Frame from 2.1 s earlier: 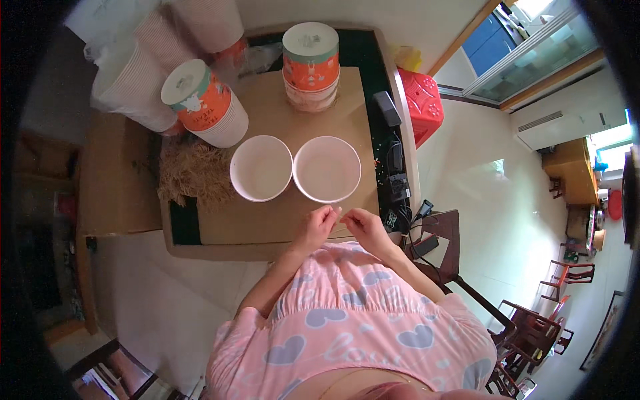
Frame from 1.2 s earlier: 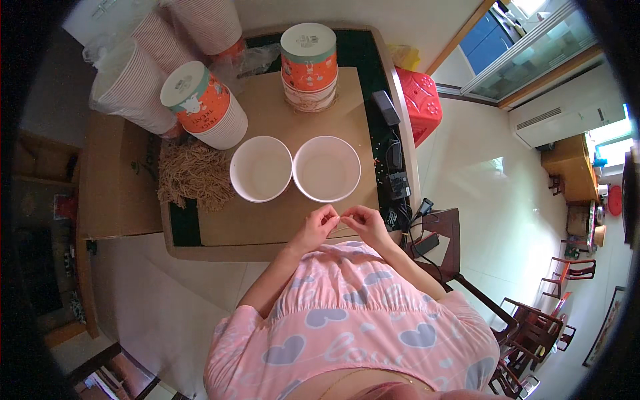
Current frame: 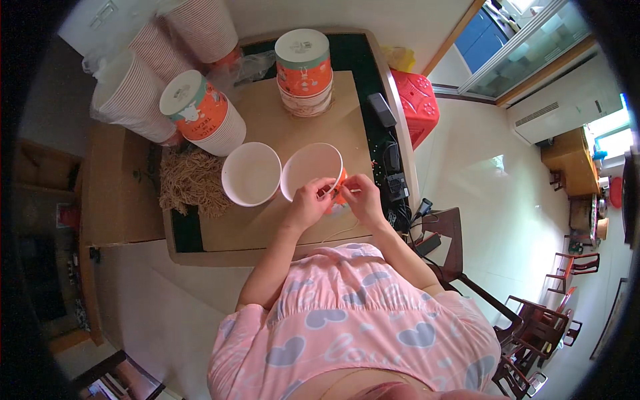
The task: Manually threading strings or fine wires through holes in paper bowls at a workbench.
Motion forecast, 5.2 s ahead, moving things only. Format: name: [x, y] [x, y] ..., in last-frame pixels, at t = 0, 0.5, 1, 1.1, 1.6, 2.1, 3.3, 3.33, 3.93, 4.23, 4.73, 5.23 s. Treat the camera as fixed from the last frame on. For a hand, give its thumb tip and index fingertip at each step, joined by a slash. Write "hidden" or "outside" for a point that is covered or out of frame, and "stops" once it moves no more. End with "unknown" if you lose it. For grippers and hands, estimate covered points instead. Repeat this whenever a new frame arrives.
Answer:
orange paper bowl with white interior: [315, 174] [314, 175] [318, 179] [318, 179] [320, 182] [322, 181] [319, 187] stops
piece of tan twine: [352, 191] [340, 193] [347, 203] [338, 200] [334, 224] [332, 229] [332, 230] [332, 230] [330, 228] [328, 228] stops
left hand: [329, 193]/[335, 180] [335, 197]/[341, 187] [337, 191]/[336, 192] [336, 192]/[336, 192] [340, 192]/[338, 194] [342, 203]/[338, 203] [339, 192]/[342, 196] [339, 192]/[342, 196] [339, 198]/[340, 197] [337, 196]/[339, 195] [339, 198]/[338, 195] [332, 200]/[330, 199]
right hand: [342, 189]/[345, 186] [346, 190]/[347, 187] [350, 203]/[351, 201] [339, 217]/[338, 212] [343, 186]/[341, 182] [347, 190]/[347, 188] [346, 199]/[345, 195] [346, 199]/[345, 194] [348, 198]/[346, 192] [346, 198]/[346, 194] stops

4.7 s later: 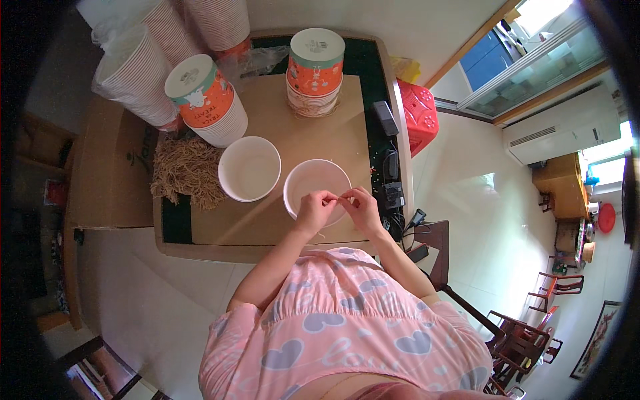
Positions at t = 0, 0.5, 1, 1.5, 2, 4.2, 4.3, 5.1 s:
piece of tan twine: [322, 231] [319, 232] [317, 233] [317, 234] [317, 234] [334, 202] [334, 202] [332, 207]
left hand: [336, 201]/[335, 198] [329, 202]/[327, 202] [329, 204]/[327, 203] [328, 204]/[327, 203] [333, 202]/[333, 204] [328, 201]/[327, 200] [328, 201]/[328, 199] [325, 209]/[324, 208]

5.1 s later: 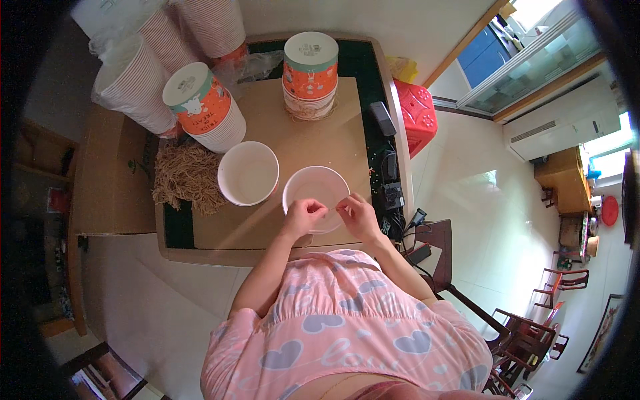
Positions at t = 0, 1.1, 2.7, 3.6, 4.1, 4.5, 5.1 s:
orange paper bowl with white interior: [316, 196] [315, 198] [324, 176] [316, 186] stops
piece of tan twine: [331, 209] [337, 212] [308, 170] [301, 200] [295, 195] [300, 203] [299, 202]
left hand: [324, 210]/[324, 210] [333, 212]/[330, 211] [289, 197]/[298, 193] [313, 218]/[319, 222] [321, 215]/[322, 215] [332, 227]/[328, 230] [335, 224]/[333, 229]
right hand: [339, 209]/[340, 207] [343, 214]/[343, 210] [321, 218]/[311, 206] [375, 192]/[375, 189] [341, 222]/[343, 218] [337, 233]/[339, 231] [340, 227]/[340, 226]

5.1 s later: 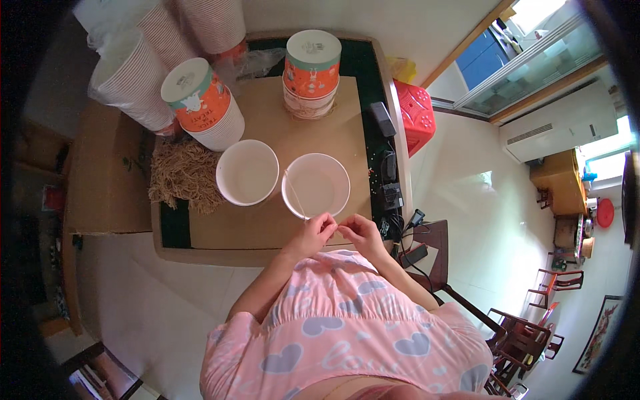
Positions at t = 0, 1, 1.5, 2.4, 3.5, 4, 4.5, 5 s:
left hand: [335, 225]/[333, 229] [337, 216]/[333, 228] [338, 214]/[337, 215] [339, 205]/[339, 203] [343, 210]/[332, 207] [332, 204]/[336, 206] [338, 208]/[338, 209] [339, 195]/[340, 201]
right hand: [340, 228]/[340, 227] [342, 224]/[343, 221] [346, 218]/[348, 219] [344, 208]/[346, 207] [344, 202]/[346, 198] stops

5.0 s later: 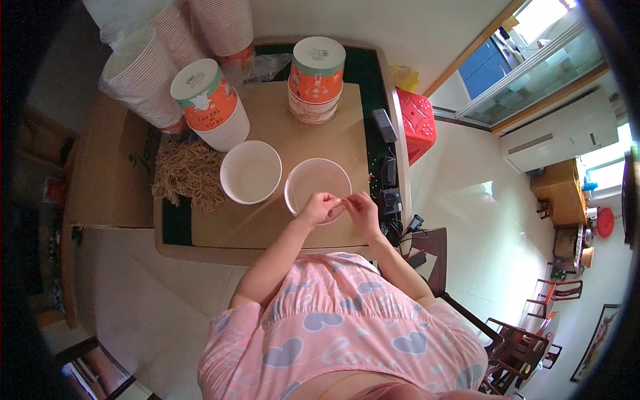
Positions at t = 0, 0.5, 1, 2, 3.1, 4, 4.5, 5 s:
piece of tan twine: [297, 201] [288, 206] [289, 207] [290, 202] [332, 205] stops
left hand: [339, 199]/[340, 204] [334, 201]/[337, 202] [335, 203]/[337, 202] [327, 204]/[328, 203] stops

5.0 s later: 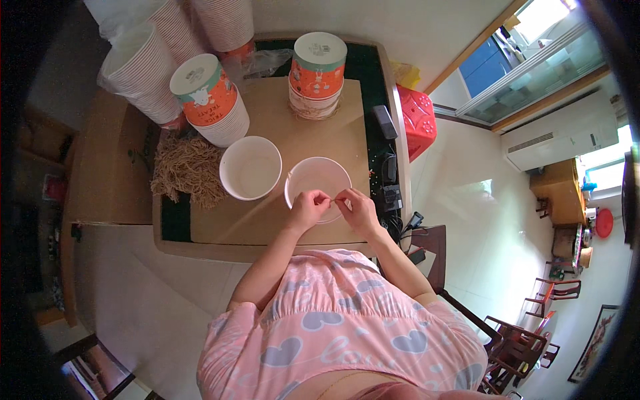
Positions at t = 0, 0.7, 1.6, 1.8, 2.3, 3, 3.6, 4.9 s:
orange paper bowl with white interior: [318, 187] [318, 188] [323, 224] [336, 221] [338, 228] [335, 143] [319, 58] [318, 62]
orange paper bowl with white interior: [250, 168] [250, 168] [250, 168] [250, 168] [250, 168] [250, 168] [250, 168] [320, 195]
piece of tan twine: [332, 200] [334, 200] [347, 202] [339, 198] [330, 197] hidden hidden hidden
left hand: [328, 200]/[327, 201] [329, 203]/[327, 204] [346, 213]/[346, 208] [314, 199]/[313, 186] [304, 204]/[309, 212] [293, 142]/[297, 129] [286, 39]/[288, 34] [222, 194]/[223, 193]
right hand: [340, 202]/[340, 199] [341, 203]/[341, 200] [353, 209]/[348, 199] [362, 196]/[362, 188] [356, 192]/[359, 195] [369, 133]/[356, 113] [328, 96]/[323, 71] [349, 199]/[352, 183]

